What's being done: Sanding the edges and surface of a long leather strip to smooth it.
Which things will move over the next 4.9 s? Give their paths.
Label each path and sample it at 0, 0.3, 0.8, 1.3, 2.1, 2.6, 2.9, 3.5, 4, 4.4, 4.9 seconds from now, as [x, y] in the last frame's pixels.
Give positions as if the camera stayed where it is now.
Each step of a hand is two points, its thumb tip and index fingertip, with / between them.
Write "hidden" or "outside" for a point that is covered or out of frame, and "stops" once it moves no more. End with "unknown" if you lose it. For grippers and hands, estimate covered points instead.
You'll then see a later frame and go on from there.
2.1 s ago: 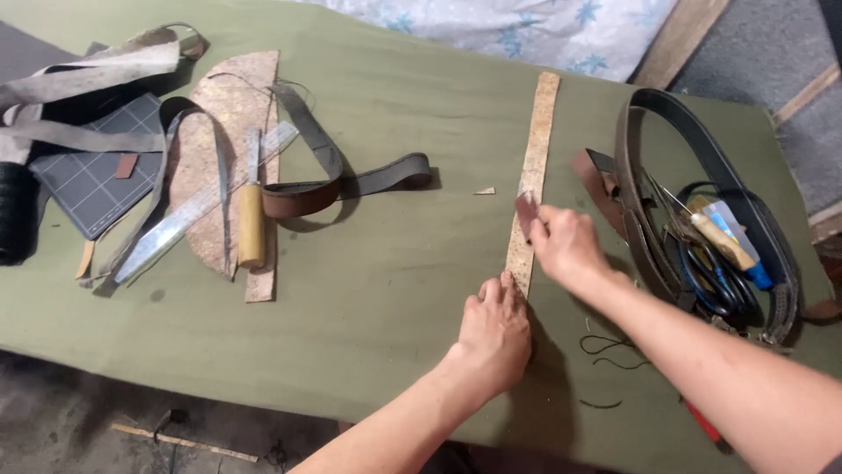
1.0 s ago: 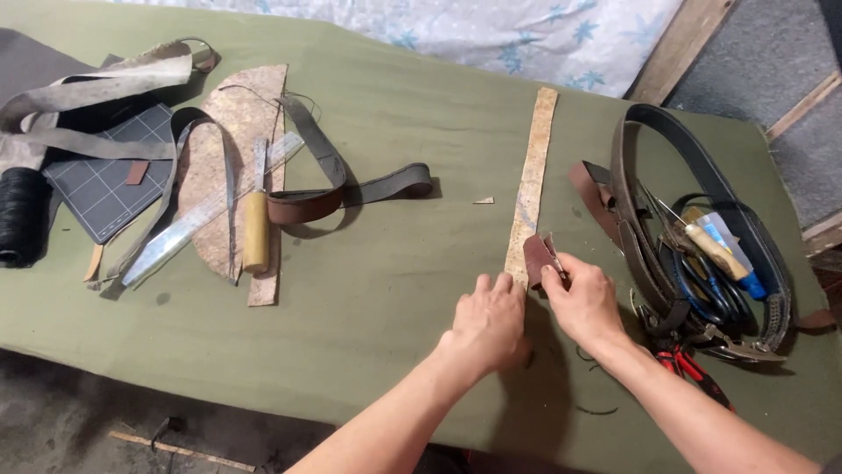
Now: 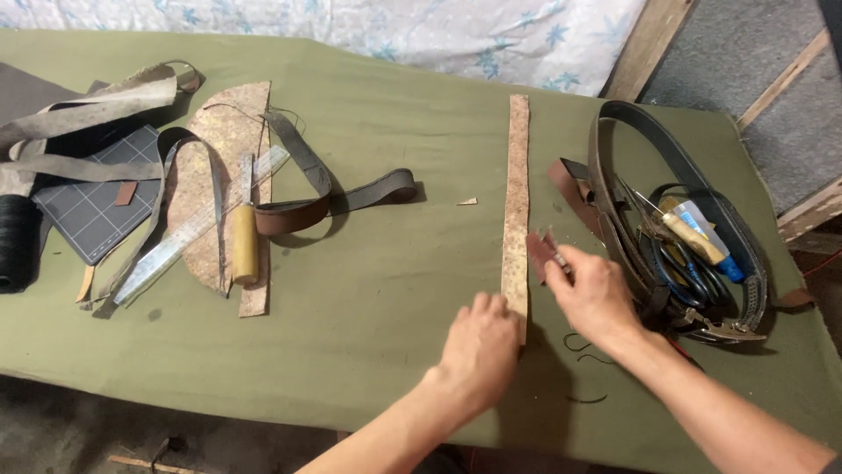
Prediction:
long mottled tan leather strip: [516, 217] [515, 213] [514, 211] [512, 211] [512, 213] [513, 213] [511, 228] [508, 245] stops
folded reddish-brown sandpaper: [542, 255] [510, 279] [515, 288] [511, 287] [523, 233] [530, 260] [547, 258] [509, 251] [510, 233] [511, 224] [515, 220]
left hand: [502, 346]/[508, 326] [512, 367]/[504, 338] [515, 342]/[517, 332] [510, 343]/[517, 328] [517, 345]/[512, 331] [533, 338]/[508, 294] [519, 341]/[504, 291] [507, 325]/[504, 301] stops
right hand: [550, 266]/[549, 282] [521, 290]/[514, 277] [528, 304]/[516, 301] [524, 299]/[519, 287] [537, 240]/[536, 229] [540, 273]/[538, 271] [558, 270]/[557, 275] [514, 267]/[519, 257] [511, 252]/[508, 240] [525, 235]/[518, 219] [526, 229]/[523, 218]

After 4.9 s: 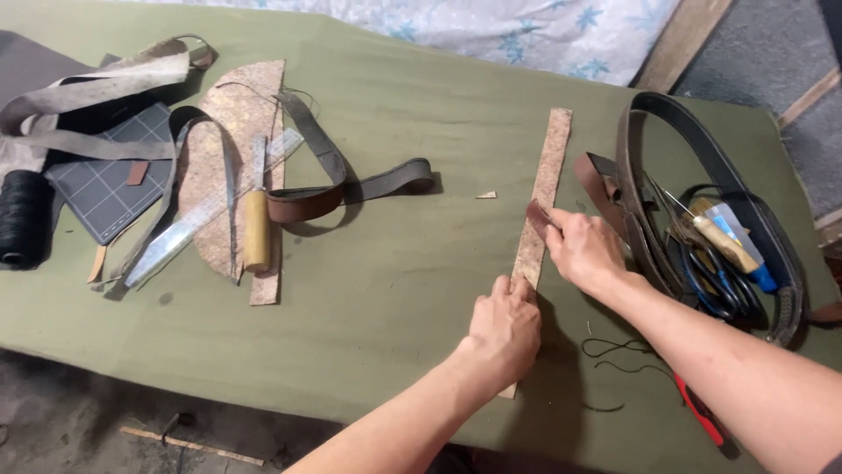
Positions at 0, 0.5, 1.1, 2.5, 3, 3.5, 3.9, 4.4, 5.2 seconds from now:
long mottled tan leather strip: [531, 245] [531, 246] [531, 245] [534, 247] [536, 247] [534, 247] [534, 246] [534, 246] [527, 277]
folded reddish-brown sandpaper: [539, 220] [540, 222] [539, 216] [540, 232] [547, 213] [543, 215] [530, 262] [523, 263] [543, 253]
left hand: [528, 331]/[521, 298] [526, 330]/[521, 296] [527, 337]/[523, 309] [525, 338]/[524, 305] [527, 334]/[525, 303] [527, 334]/[525, 305] [530, 330]/[524, 317] [528, 336]/[529, 312] [529, 344]/[527, 301]
right hand: [551, 230]/[547, 218] [551, 236]/[546, 223] [553, 224]/[547, 217] [552, 247]/[543, 218] [558, 229]/[553, 203] [553, 225]/[554, 226] [548, 277]/[536, 245] [539, 278]/[521, 254] [555, 266]/[550, 251]

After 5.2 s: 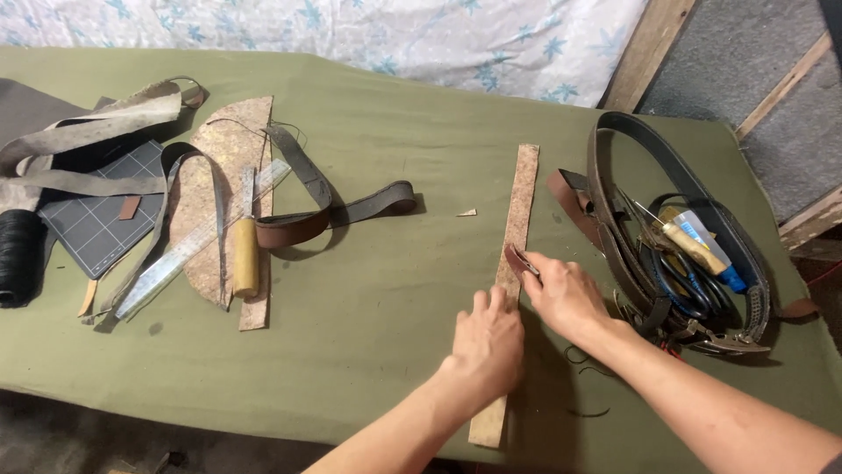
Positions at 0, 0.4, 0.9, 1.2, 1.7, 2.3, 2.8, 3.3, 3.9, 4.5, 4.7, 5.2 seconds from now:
folded reddish-brown sandpaper: [518, 262] [517, 250] [509, 256] [503, 252] [509, 248] [500, 257] [501, 252] [515, 250] [506, 269] [503, 264] [502, 288] [501, 293]
left hand: [512, 352]/[508, 310] [505, 352]/[503, 327] [507, 348]/[503, 326] [508, 345]/[504, 329] [509, 347]/[504, 332] [510, 348]/[505, 331] [510, 348]/[505, 327] [509, 352]/[505, 336] [511, 362]/[511, 327] stops
right hand: [529, 274]/[525, 260] [533, 262]/[516, 235] [523, 265]/[503, 243] [521, 264]/[505, 242] [526, 260]/[512, 235] [520, 269]/[501, 246] [521, 263]/[500, 245] [528, 263]/[520, 246] [520, 282]/[508, 266] [522, 277]/[507, 248] [522, 303]/[501, 280] [525, 309]/[498, 284]

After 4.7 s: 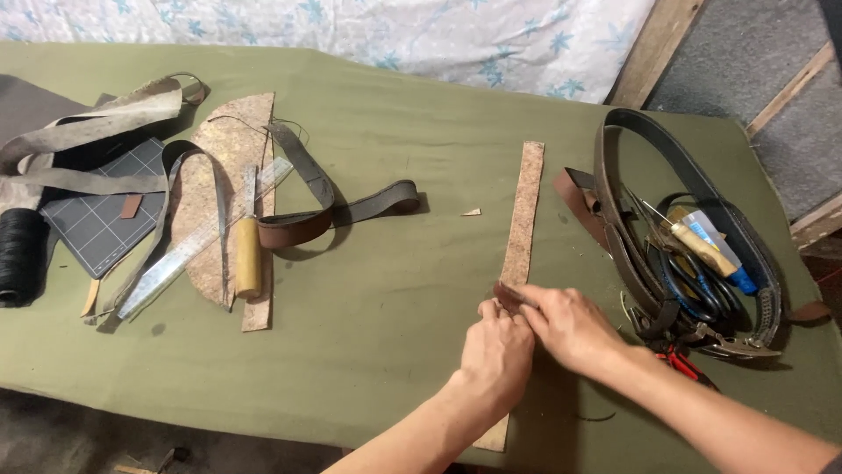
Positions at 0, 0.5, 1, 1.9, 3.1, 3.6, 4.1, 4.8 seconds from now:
long mottled tan leather strip: [512, 288] [510, 290] [511, 290] [510, 304] [488, 325] stops
folded reddish-brown sandpaper: [507, 294] [506, 298] [510, 295] [530, 255] [513, 274] [517, 287] [513, 284] [514, 281]
left hand: [514, 361]/[512, 326] [510, 364]/[511, 327] [512, 360]/[512, 313] [499, 367]/[511, 326] [502, 328]/[508, 302] [504, 330]/[508, 307] [505, 323]/[508, 314] [504, 322]/[509, 317]
right hand: [527, 310]/[505, 285] [530, 316]/[503, 290] [527, 310]/[506, 288] [541, 265]/[531, 245] [520, 291]/[519, 284] [530, 302]/[524, 305] [524, 302]/[525, 305] [520, 293]/[518, 293]

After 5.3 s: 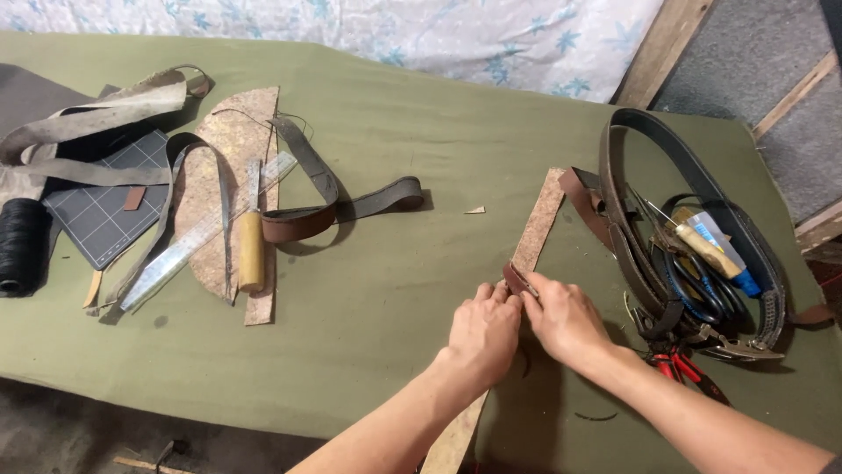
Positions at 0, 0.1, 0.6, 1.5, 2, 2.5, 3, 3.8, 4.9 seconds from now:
long mottled tan leather strip: [492, 325] [492, 325] [492, 336] [496, 352] [495, 351] [495, 352] [498, 353] [497, 353] [473, 369]
folded reddish-brown sandpaper: [517, 280] [518, 275] [537, 254] [538, 244] [529, 245] [530, 244] [543, 240] [536, 243] [538, 235]
left hand: [509, 321]/[513, 314] [508, 321]/[514, 315] [514, 339]/[519, 296] [514, 350]/[514, 309] [515, 353]/[516, 309] [518, 349]/[517, 306] [518, 351]/[516, 303] [517, 351]/[519, 313] [515, 331]/[513, 307]
right hand: [528, 295]/[522, 290] [529, 292]/[525, 290] [549, 267]/[544, 270] [551, 261]/[548, 250] [543, 259]/[530, 233] [545, 255]/[539, 243] [556, 251]/[557, 245] [549, 252]/[538, 233] [548, 249]/[542, 230]

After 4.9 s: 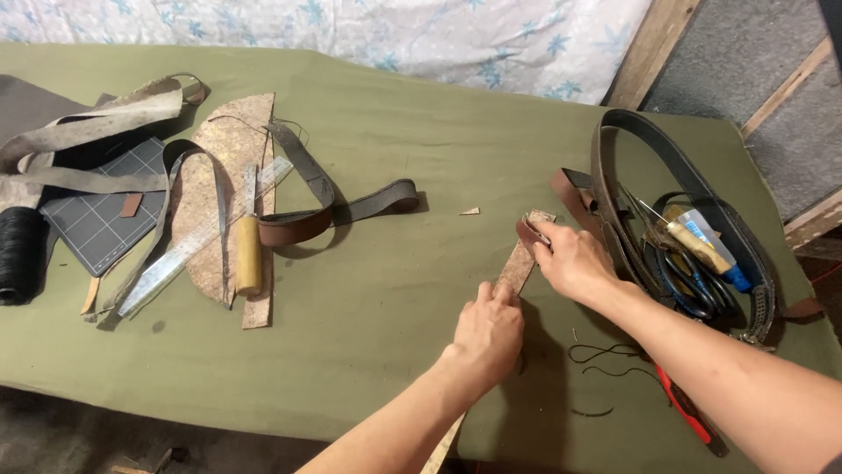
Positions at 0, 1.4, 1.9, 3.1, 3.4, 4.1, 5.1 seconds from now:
long mottled tan leather strip: [468, 369] [476, 369] [486, 364] [489, 370] stops
folded reddish-brown sandpaper: [530, 234] [540, 259] [558, 226] [523, 222] [509, 274] [506, 272] [514, 267]
left hand: [510, 330]/[507, 306] [500, 335]/[511, 306] [525, 313]/[519, 293] [520, 334]/[503, 302] [523, 334]/[506, 299] [521, 337]/[508, 298] [515, 334]/[501, 303]
right hand: [540, 248]/[534, 229] [554, 268]/[543, 250] [568, 238]/[559, 221] [535, 224]/[523, 213] [524, 284]/[507, 271] [523, 283]/[502, 266] [536, 282]/[516, 263]

